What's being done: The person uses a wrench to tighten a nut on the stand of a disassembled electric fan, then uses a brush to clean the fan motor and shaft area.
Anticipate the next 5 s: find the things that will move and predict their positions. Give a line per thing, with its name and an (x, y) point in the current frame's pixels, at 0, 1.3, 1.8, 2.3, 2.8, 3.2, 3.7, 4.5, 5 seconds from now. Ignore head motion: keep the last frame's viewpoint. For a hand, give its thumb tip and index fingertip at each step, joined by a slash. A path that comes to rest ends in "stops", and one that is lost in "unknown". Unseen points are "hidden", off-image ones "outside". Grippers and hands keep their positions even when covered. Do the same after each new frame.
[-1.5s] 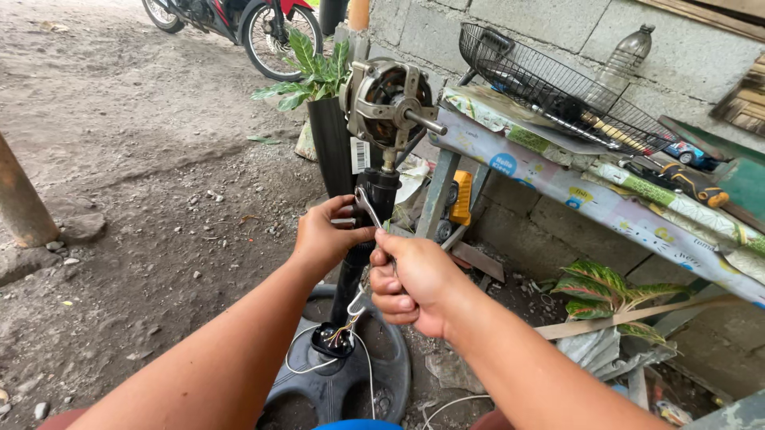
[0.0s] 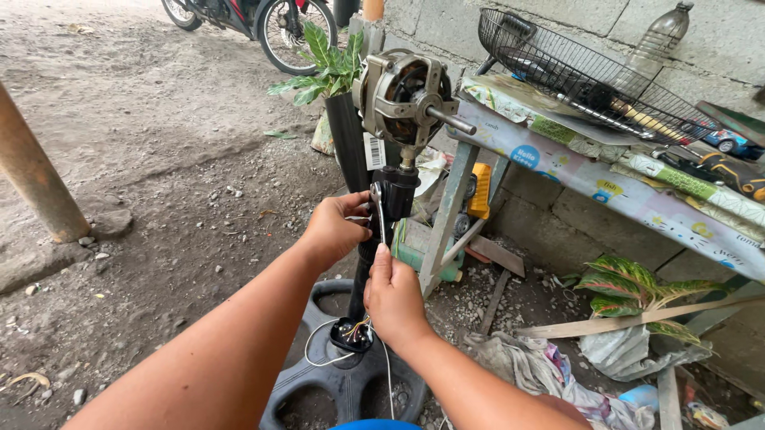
silver wrench: (381, 229) (396, 201) (391, 208) (384, 222) (387, 220) (404, 198) (395, 204) (379, 220) (406, 208)
left hand: (370, 236)/(377, 196) (387, 219)/(376, 192) (385, 220)/(374, 192) (385, 222)/(372, 190) (387, 224)/(377, 194) (388, 224)/(376, 195) (388, 225)/(376, 195) (378, 231)/(375, 190) (383, 226)/(374, 195)
right hand: (381, 247)/(371, 281) (400, 208)/(407, 217) (397, 218)/(398, 238) (384, 240)/(380, 270) (393, 234)/(392, 269) (408, 198)/(417, 206) (402, 213)/(413, 242) (377, 239)/(370, 259) (421, 223)/(439, 248)

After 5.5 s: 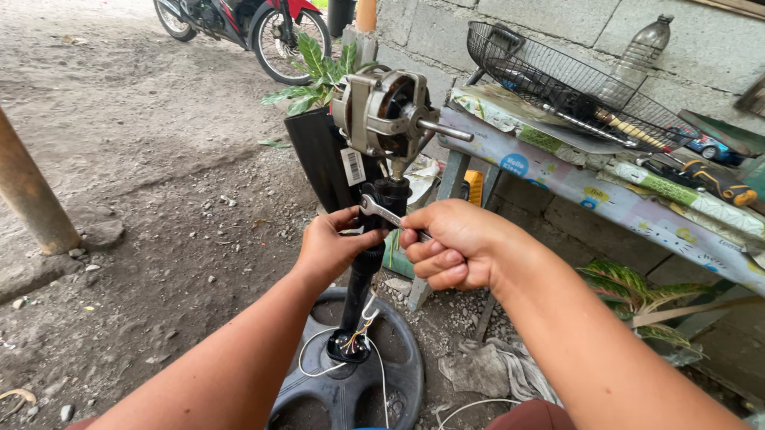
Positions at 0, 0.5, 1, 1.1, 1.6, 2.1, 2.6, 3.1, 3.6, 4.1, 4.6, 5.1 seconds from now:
silver wrench: (393, 219) (383, 219) (374, 233) (372, 232) (380, 244) (399, 254) (392, 223) (381, 219) (377, 236) (382, 235) (399, 220) (390, 211)
left hand: (381, 235)/(367, 214) (377, 243)/(370, 206) (364, 245)/(371, 204) (368, 245)/(371, 206) (380, 247)/(372, 216) (382, 238)/(370, 208) (383, 236)/(374, 210) (377, 237)/(368, 208) (371, 246)/(366, 206) (384, 235)/(368, 205) stops
right hand: (401, 224)/(412, 237) (396, 232)/(396, 260) (374, 254)/(370, 277) (373, 254)/(368, 275) (382, 267)/(387, 305) (396, 279)/(400, 303) (402, 244)/(410, 257) (392, 229)/(394, 258) (375, 260)/(372, 275) (390, 257)/(393, 290) (413, 244)/(419, 259) (401, 232)/(403, 243)

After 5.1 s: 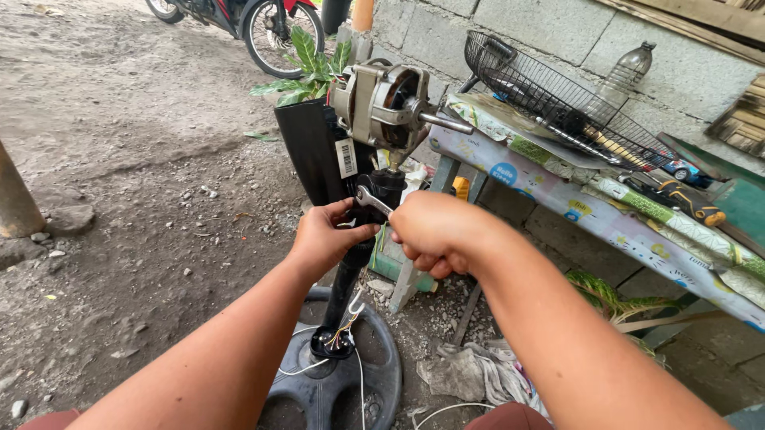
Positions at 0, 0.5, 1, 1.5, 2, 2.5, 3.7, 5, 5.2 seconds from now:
silver wrench: (384, 209) (375, 229) (370, 230) (387, 217) (382, 214) (373, 226) (350, 239) (377, 257) (381, 259)
disassembled black stand fan: (368, 227) (368, 230) (366, 229) (369, 229) (369, 227) (365, 230) (357, 241) (366, 224) (373, 224)
left hand: (376, 231)/(359, 203) (372, 239)/(361, 201) (370, 237)/(361, 200) (376, 232)/(365, 209) (374, 235)/(356, 201) (366, 241)/(353, 199) (347, 237)/(352, 221) (394, 212)/(331, 171) (391, 210)/(312, 189)
right hand: (393, 230)/(395, 242) (375, 248)/(375, 272) (368, 250)/(368, 280) (391, 231)/(401, 250) (383, 223)/(390, 259) (372, 241)/(375, 271) (360, 260)/(369, 279) (366, 243)/(387, 218) (380, 271)/(396, 246)

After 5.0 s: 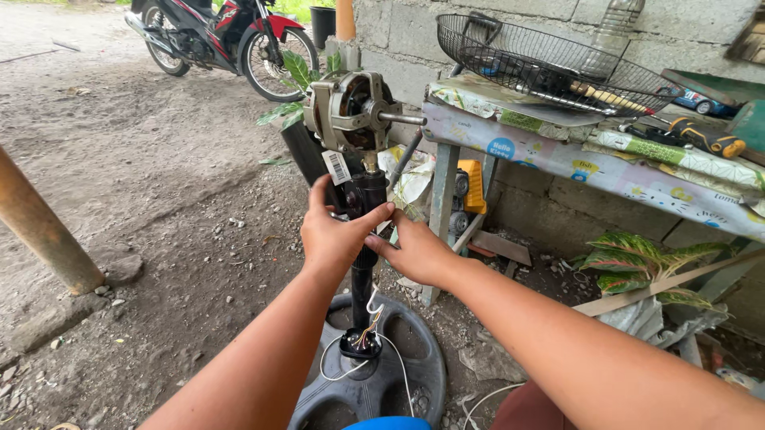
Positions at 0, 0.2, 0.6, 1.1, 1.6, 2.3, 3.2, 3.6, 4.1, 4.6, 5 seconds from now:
silver wrench: (384, 256) (389, 258) (405, 255) (425, 247) (449, 214) (422, 233) (416, 240) hidden hidden hidden (380, 198)
disassembled black stand fan: (367, 227) (372, 226) (373, 236) (371, 217) (396, 193) (374, 215) (369, 235) (369, 238) (343, 212) (330, 199) (330, 201)
left hand: (388, 211)/(326, 183) (384, 209)/(311, 203) (379, 222)/(336, 234) (410, 198)/(342, 181) (420, 173)/(403, 154) (397, 193)/(372, 165) (409, 212)/(355, 181) (401, 216)/(361, 194) (371, 190)/(337, 181) (356, 194)/(305, 166) (365, 208)/(327, 208)
right hand: (370, 244)/(389, 217) (388, 269)/(402, 243) (410, 271)/(417, 255) (436, 268)/(453, 266) (443, 244)/(457, 260) (417, 247)/(431, 269) (392, 260)/(414, 259) (369, 269)/(401, 226) (330, 215)/(346, 208) (326, 212)/(336, 203) (370, 213)/(365, 193)

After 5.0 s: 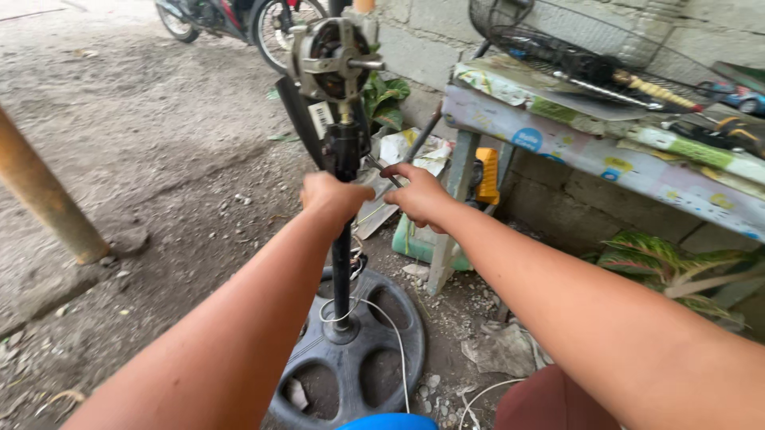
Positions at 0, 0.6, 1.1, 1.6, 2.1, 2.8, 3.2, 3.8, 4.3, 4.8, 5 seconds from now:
silver wrench: (396, 184) (668, 109) outside hidden hidden hidden hidden hidden hidden hidden hidden
disassembled black stand fan: (343, 185) (360, 168) stops
left hand: (379, 194)/(339, 191) (630, 185)/(604, 178) (718, 204)/(685, 196) (696, 191)/(668, 186) (667, 163)/(637, 151) (659, 200)/(632, 186) (654, 197)/(626, 186) (642, 191)/(615, 179) (629, 190)/(602, 178) (623, 188)/(597, 177) (623, 182)/(597, 173)
right hand: (385, 200)/(380, 178) (662, 138)/(663, 134) outside outside (693, 54)/(694, 49) (656, 174)/(653, 169) (698, 139)/(702, 137) (670, 122)/(694, 119) (671, 118)/(711, 114) (697, 117)/(711, 130) (698, 128)/(697, 147)

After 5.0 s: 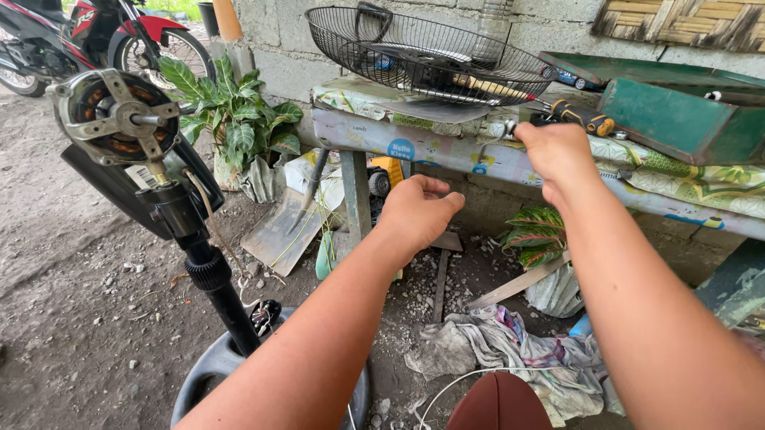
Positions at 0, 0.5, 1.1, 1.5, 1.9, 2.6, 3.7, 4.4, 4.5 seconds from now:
disassembled black stand fan: (196, 247) (196, 247) (196, 247) (196, 247) (196, 247) (180, 254) (49, 298) stops
bent metal crank with black knob: (512, 129) (419, 164) (270, 229) (158, 264) (132, 268) (116, 264) (248, 199) (445, 91) (468, 83)
left hand: (461, 199)/(444, 191) (401, 183)/(373, 161) (209, 227)/(216, 209) (93, 270)/(82, 256) (67, 281)/(59, 267) (55, 282)/(47, 275) (213, 231)/(214, 227) (377, 171)/(377, 177) (381, 169)/(381, 177)
right hand: (516, 131)/(522, 146) (466, 161)/(453, 171) (309, 226)/(291, 235) (226, 288)/(223, 277) (206, 231)/(231, 195) (184, 206)/(207, 189) (254, 228)/(236, 226) (439, 92)/(436, 103) (461, 79)/(459, 89)

